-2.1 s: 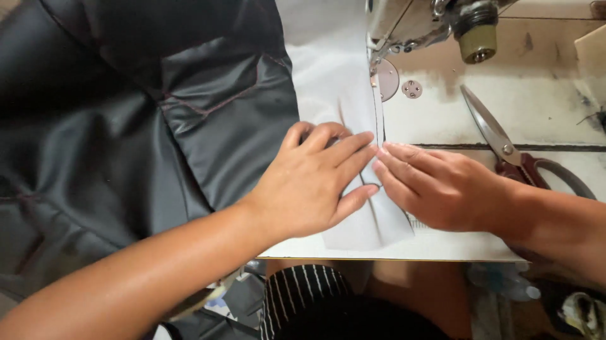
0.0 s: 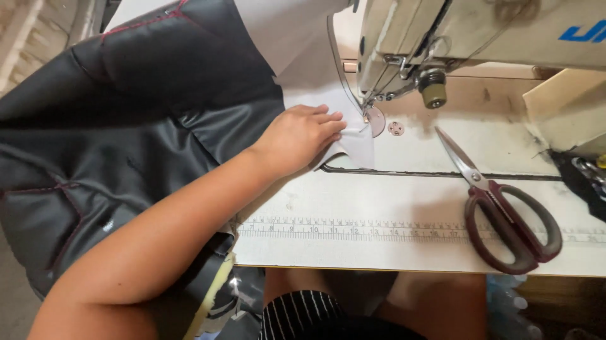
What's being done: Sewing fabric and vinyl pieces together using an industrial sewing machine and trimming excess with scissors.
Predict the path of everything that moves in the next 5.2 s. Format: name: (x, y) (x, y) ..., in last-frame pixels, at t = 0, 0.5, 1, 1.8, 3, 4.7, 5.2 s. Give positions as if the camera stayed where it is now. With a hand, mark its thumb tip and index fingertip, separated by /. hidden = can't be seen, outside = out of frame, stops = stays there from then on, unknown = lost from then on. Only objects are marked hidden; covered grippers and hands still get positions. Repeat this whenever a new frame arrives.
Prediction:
black quilted vinyl seat cover with white panels: (189, 113) (202, 171) (204, 187) (198, 196) (188, 209) (228, 210) (228, 189)
scissors with maroon handles: (488, 194) (488, 194) (488, 194) (435, 253) (488, 196) stops
left hand: (341, 136)/(342, 130) (309, 238)/(307, 246) (322, 264)/(313, 265) (321, 258)/(307, 258) (202, 138)/(193, 114) (298, 145)/(289, 130) (271, 148)/(277, 142)

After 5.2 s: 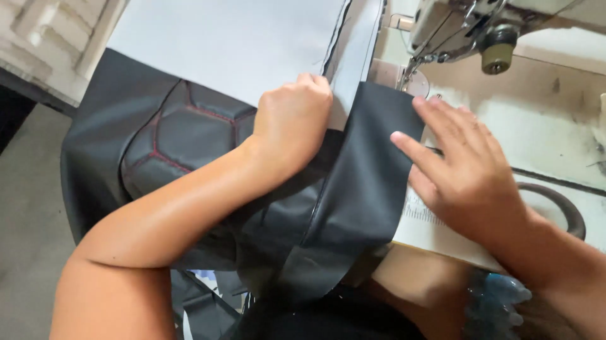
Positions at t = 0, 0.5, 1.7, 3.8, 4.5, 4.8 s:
black quilted vinyl seat cover with white panels: (251, 132) (236, 136) (240, 141) hidden hidden hidden
scissors with maroon handles: (544, 200) (494, 197) (389, 101) (590, 289) stops
grey seat cover with yellow foam and black piping: hidden hidden hidden outside (273, 208) (299, 180)
left hand: (303, 101)/(311, 96) (278, 71)/(274, 82) (304, 58)/(300, 25) outside outside (239, 81)/(255, 40)
right hand: (423, 156)/(402, 137) (524, 239)/(517, 182) (364, 130)/(424, 68) (8, 124)/outside outside (521, 94)/(548, 76)

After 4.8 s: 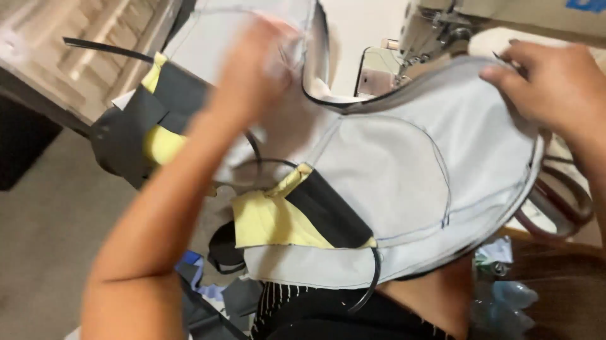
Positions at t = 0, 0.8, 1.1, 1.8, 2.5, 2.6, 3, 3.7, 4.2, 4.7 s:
grey seat cover with yellow foam and black piping: (317, 161) (328, 140) (337, 124) (295, 118) (265, 167) (259, 167) (223, 138) (300, 46) (310, 56) (324, 38)
left hand: (278, 69)/(295, 35) (474, 92)/(448, 95) (472, 59)/(448, 56) (399, 15)/(353, 36) (230, 210)/(239, 195) (158, 195)/(206, 166) (69, 148)/(75, 131) (385, 85)/(389, 80) (369, 119)/(381, 103) (388, 98)/(394, 85)
right hand: (485, 72)/(503, 61) (571, 106)/(552, 91) (549, 158)/(578, 108) (462, 77)/(487, 74) (417, 90)/(428, 105) (405, 97)/(418, 107) (375, 119)/(384, 135) (395, 124)/(375, 118) (400, 116)/(394, 112) (400, 111)/(398, 104)

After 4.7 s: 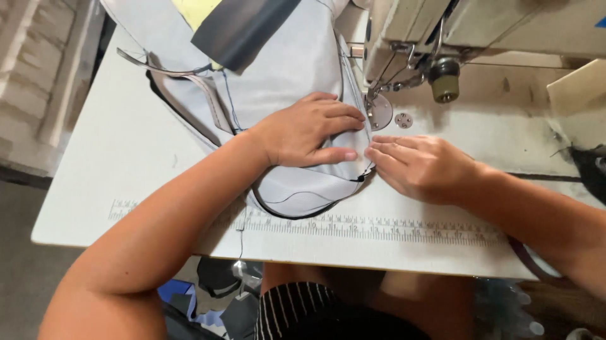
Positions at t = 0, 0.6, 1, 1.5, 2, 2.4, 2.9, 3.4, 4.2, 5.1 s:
grey seat cover with yellow foam and black piping: (260, 85) (279, 79) (283, 79) (271, 81) (273, 86) (268, 85) (271, 81) (268, 79) (271, 75) (270, 60)
left hand: (357, 158)/(362, 129) (362, 137)/(372, 112) (361, 134)/(367, 115) (357, 127)/(364, 111) (379, 171)/(356, 164) (359, 148)/(360, 159) (353, 170)/(353, 165) (358, 170)/(365, 151) (364, 147)/(365, 128) (356, 114)/(341, 104)
right hand: (374, 166)/(371, 157) (387, 142)/(377, 138) (380, 145)/(374, 140) (378, 138)/(370, 136) (395, 108)/(404, 107) (375, 103)/(379, 99) (448, 69)/(432, 62) (494, 72)/(486, 64) (471, 76)/(463, 82) (372, 132)/(371, 120)

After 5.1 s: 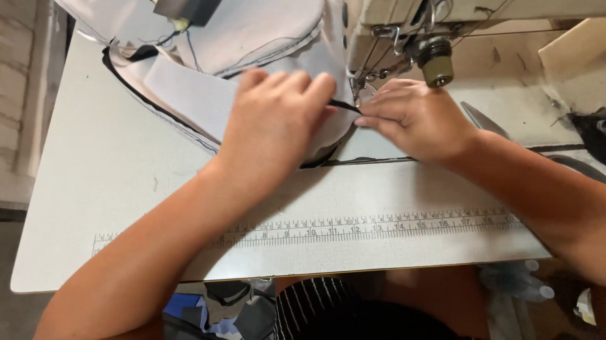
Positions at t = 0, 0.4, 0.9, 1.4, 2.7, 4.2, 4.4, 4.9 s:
grey seat cover with yellow foam and black piping: (237, 61) (240, 75) (242, 80) (243, 81) (246, 65) (169, 156) (170, 146) (176, 139)
left hand: (340, 109)/(321, 101) (345, 153)/(337, 160) (342, 170)/(344, 171) (344, 150)/(345, 150) (159, 24)/(135, 33) (168, 334)/(184, 305) (331, 184)/(326, 162) (312, 171)/(310, 153)
right hand: (359, 125)/(356, 112) (368, 148)/(360, 126) (365, 160)/(366, 154) (368, 142)/(368, 138) (344, 138)/(349, 125) (357, 148)/(367, 169) (355, 160)/(360, 163) (353, 188)/(345, 176)

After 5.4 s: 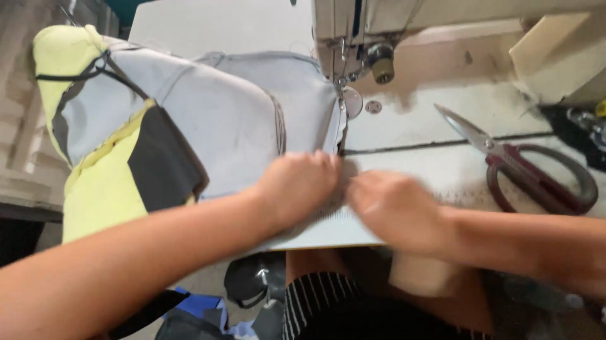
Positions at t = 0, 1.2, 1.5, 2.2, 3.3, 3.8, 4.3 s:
grey seat cover with yellow foam and black piping: (189, 137) (192, 144) (193, 151) (179, 172) (201, 170) (196, 148) (202, 142)
left hand: (323, 173)/(323, 176) (326, 126)/(331, 123) (331, 132)/(333, 117) (282, 208)/(287, 201) (333, 235)/(333, 240) (332, 145)/(338, 127) (329, 139)/(340, 126)
right hand: (346, 194)/(345, 189) (341, 136)/(337, 126) (344, 127)/(338, 118) (317, 210)/(313, 209) (361, 209)/(357, 190) (350, 193)/(341, 177) (350, 176)/(342, 163)

